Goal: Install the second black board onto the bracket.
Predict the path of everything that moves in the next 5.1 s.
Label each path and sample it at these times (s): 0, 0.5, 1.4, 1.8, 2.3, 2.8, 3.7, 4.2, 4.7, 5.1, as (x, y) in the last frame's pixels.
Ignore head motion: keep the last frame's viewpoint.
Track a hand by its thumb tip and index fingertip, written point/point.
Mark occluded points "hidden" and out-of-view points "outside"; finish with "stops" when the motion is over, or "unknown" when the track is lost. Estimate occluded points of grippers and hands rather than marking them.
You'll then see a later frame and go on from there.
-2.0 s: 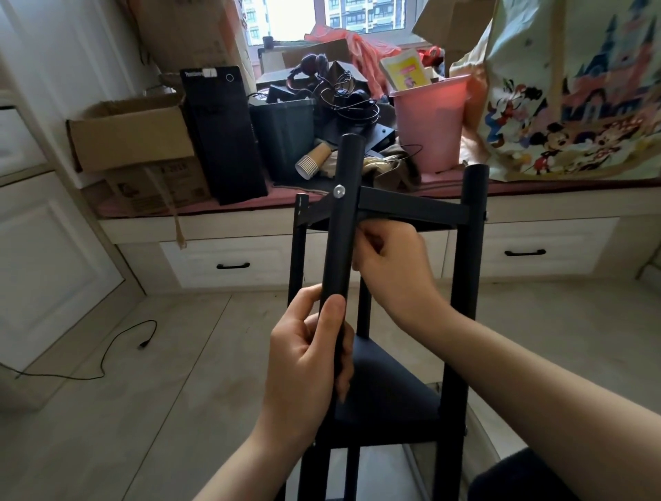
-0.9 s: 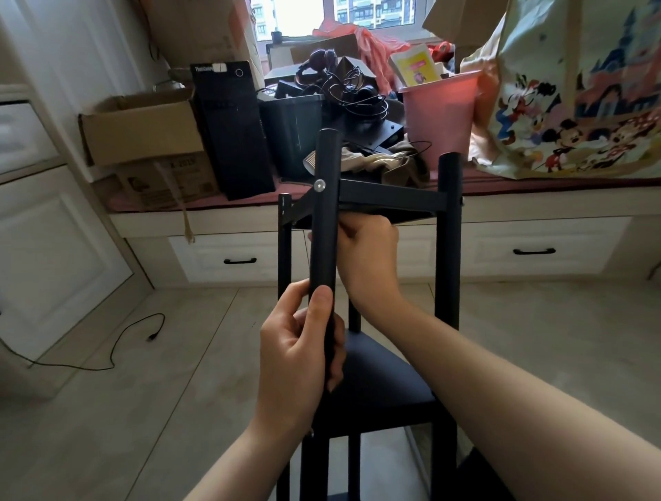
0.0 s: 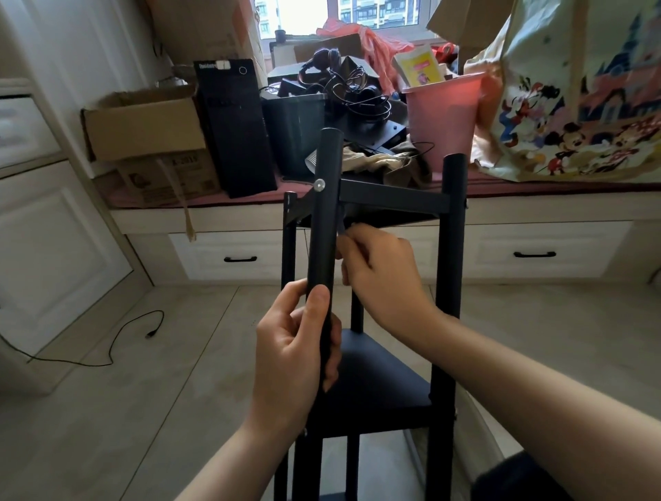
small silver wrench: (342, 228) (365, 216) hidden hidden (348, 225) (365, 215) (350, 214) (343, 214) (371, 227) (394, 230)
left hand: (320, 287)/(333, 308) (334, 286)/(344, 307) (328, 285)/(339, 304) (324, 289)/(338, 299) (325, 286)/(336, 301) (336, 288)/(348, 311) (331, 284)/(344, 298) (327, 286)/(340, 294) (329, 285)/(340, 296) (332, 284)/(338, 299)
right hand: (339, 235)/(333, 254) (365, 223)/(358, 242) (339, 214)/(332, 239) (327, 215)/(320, 234) (349, 236)/(340, 253) (365, 220)/(358, 236) (328, 224)/(319, 236) (331, 223)/(326, 243) (373, 239)/(366, 251) (397, 244)/(394, 256)

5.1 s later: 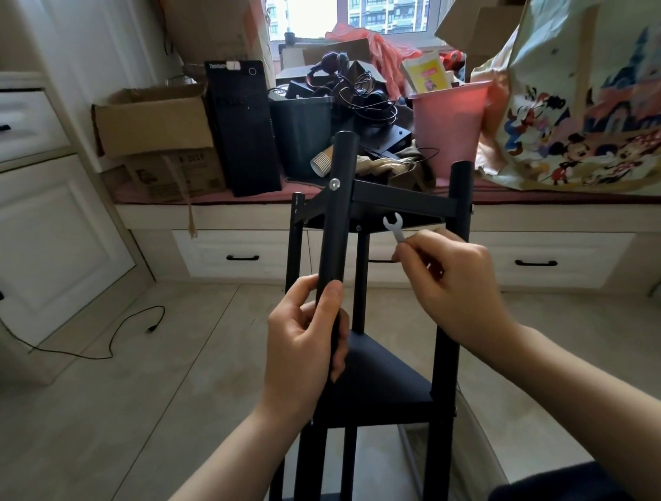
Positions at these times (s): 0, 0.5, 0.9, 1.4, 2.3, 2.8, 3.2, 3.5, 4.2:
black three-tier shelf rack: (377, 378) (363, 369) (362, 339) (363, 331) (353, 348) (356, 349) (351, 346) (346, 346) (343, 347)
small silver wrench: (398, 233) (420, 230) (398, 237) (413, 228) (409, 239) (433, 282) (385, 401) (354, 391) (336, 379)
left hand: (336, 284)/(341, 299) (323, 271)/(330, 294) (320, 255)/(327, 280) (337, 335)/(338, 316) (347, 398)/(318, 370) (349, 384)/(335, 358) (335, 378)/(323, 349) (325, 376)/(313, 348) (317, 382)/(301, 347)
right hand: (400, 247)/(397, 259) (417, 241)/(408, 256) (398, 247)/(385, 261) (411, 239)/(404, 255) (408, 251)/(399, 266) (433, 289)/(421, 308) (388, 414)/(377, 432) (356, 402)/(345, 425) (340, 386)/(329, 396)

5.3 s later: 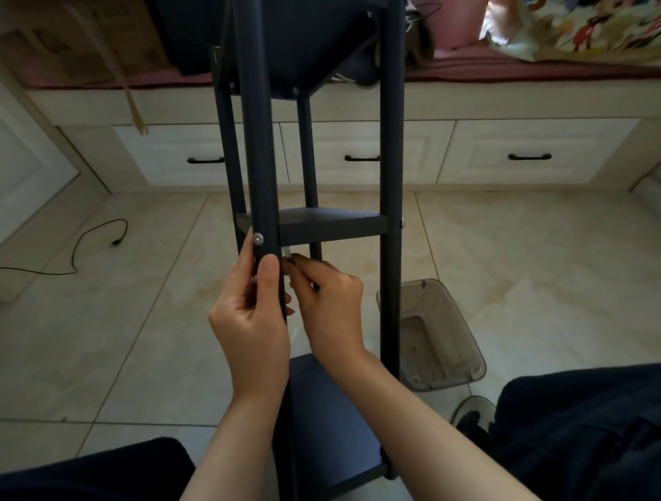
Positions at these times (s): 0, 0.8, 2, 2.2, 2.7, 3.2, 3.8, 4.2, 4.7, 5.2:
black three-tier shelf rack: (312, 223) (310, 226) (312, 228) (308, 228) (301, 227) (300, 227) (313, 228) (316, 228) (317, 235) (316, 237)
small silver wrench: (286, 253) (296, 262) hidden hidden (288, 260) (286, 251) (295, 252) (301, 253) (409, 198) (386, 176)
left hand: (262, 258)/(250, 229) (259, 261)/(249, 233) (262, 263)/(248, 235) (258, 261)/(244, 233) (250, 262)/(243, 235) (252, 262)/(241, 234) (267, 260)/(251, 233) (266, 260)/(254, 233) (278, 276)/(253, 243) (269, 275)/(243, 247)
right hand: (291, 266)/(285, 265) (300, 273)/(293, 287) (279, 251)/(278, 256) (277, 252)/(276, 259) (295, 271)/(293, 289) (288, 254)/(285, 272) (284, 254)/(283, 264) (296, 264)/(294, 277) (399, 216)/(402, 235) (384, 195)/(378, 210)

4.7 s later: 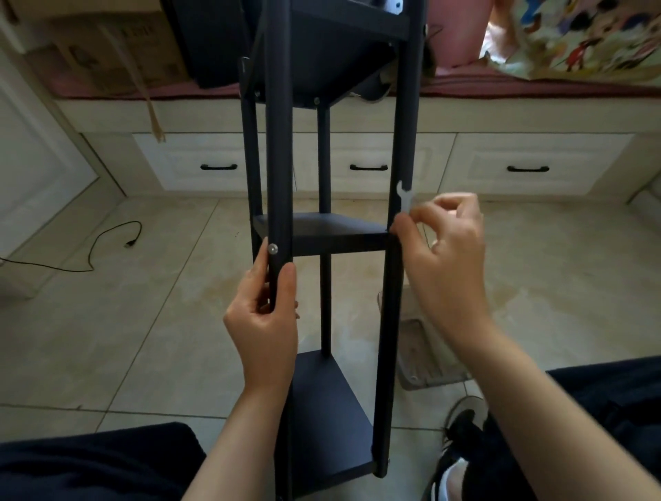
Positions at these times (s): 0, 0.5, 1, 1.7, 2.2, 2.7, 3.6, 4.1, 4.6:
black three-tier shelf rack: (323, 232) (322, 234) (293, 225) (311, 235) (309, 240) (297, 237) (290, 237) (298, 235) (308, 236)
small silver wrench: (405, 201) (386, 182) (341, 184) (331, 181) (301, 158) (327, 204) (291, 257) (297, 250) hidden
left hand: (289, 267)/(267, 239) (281, 267)/(258, 241) (269, 273)/(245, 237) (333, 293)/(327, 281) (325, 292)/(308, 271) (303, 295)/(276, 257) (278, 293)/(254, 258) (285, 291)/(262, 257) (293, 292)/(273, 257)
right hand: (396, 217)/(398, 233) (384, 198)/(378, 211) (339, 198)/(331, 205) (331, 197)/(323, 206) (308, 178)/(299, 180) (329, 219)/(320, 228) (293, 265)/(284, 278) (298, 256)/(288, 261) (295, 254)/(286, 262)

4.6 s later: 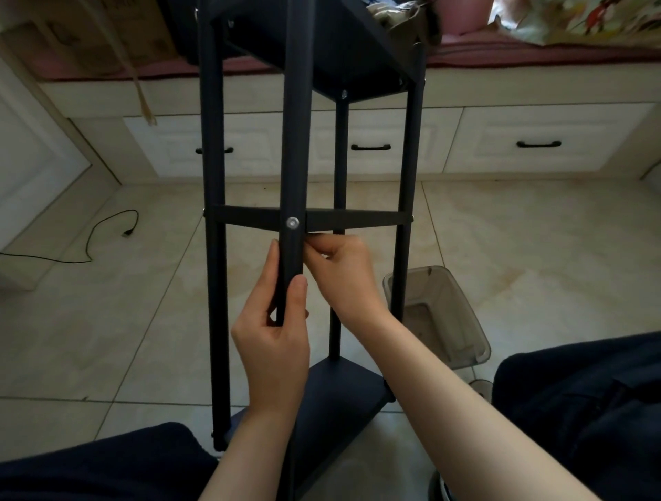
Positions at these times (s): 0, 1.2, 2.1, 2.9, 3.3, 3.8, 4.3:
black three-tier shelf rack: (310, 219) (302, 216) (301, 216) (296, 216) (292, 216) (300, 216) (303, 215)
small silver wrench: hidden (296, 239) hidden (287, 237) (280, 235) (285, 235) (290, 235)
left hand: (296, 280)/(273, 243) (278, 275)/(256, 238) (273, 272)/(253, 237) (266, 273)/(246, 238) (263, 274)/(245, 240) (270, 271)/(253, 235) (274, 271)/(254, 234)
right hand: (296, 239)/(287, 248) (305, 248)/(293, 256) (271, 237)/(265, 244) (290, 247)/(282, 258) (283, 242)/(277, 252) (274, 234)/(266, 243) (282, 246)/(272, 257)

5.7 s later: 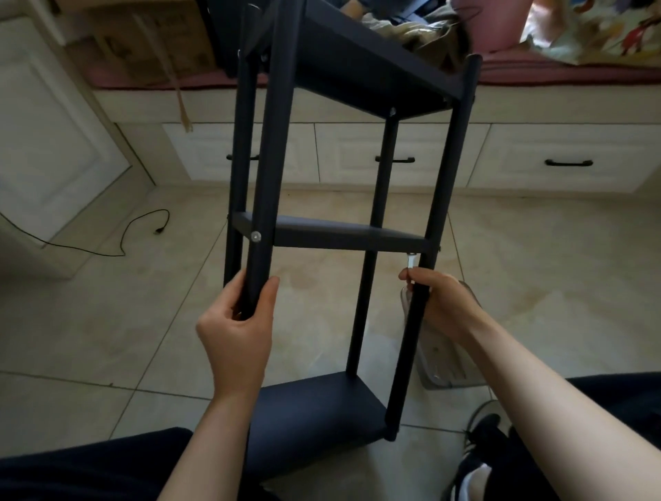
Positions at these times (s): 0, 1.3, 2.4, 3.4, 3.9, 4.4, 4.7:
black three-tier shelf rack: (330, 234) (317, 238) (321, 240) (324, 235) stops
small silver wrench: (411, 263) (377, 251) (311, 280) (299, 276) (326, 273) (312, 254) (312, 249)
left hand: (274, 281)/(264, 265) (240, 287)/(226, 270) (348, 345)/(353, 340) (325, 356)/(310, 329) (302, 353)/(289, 325) stops
right hand: (405, 274)/(397, 278) (371, 265)/(363, 273) (309, 294)/(297, 304) (302, 290)/(294, 306) (326, 284)/(317, 300) (314, 260)/(301, 273) (316, 254)/(302, 258)

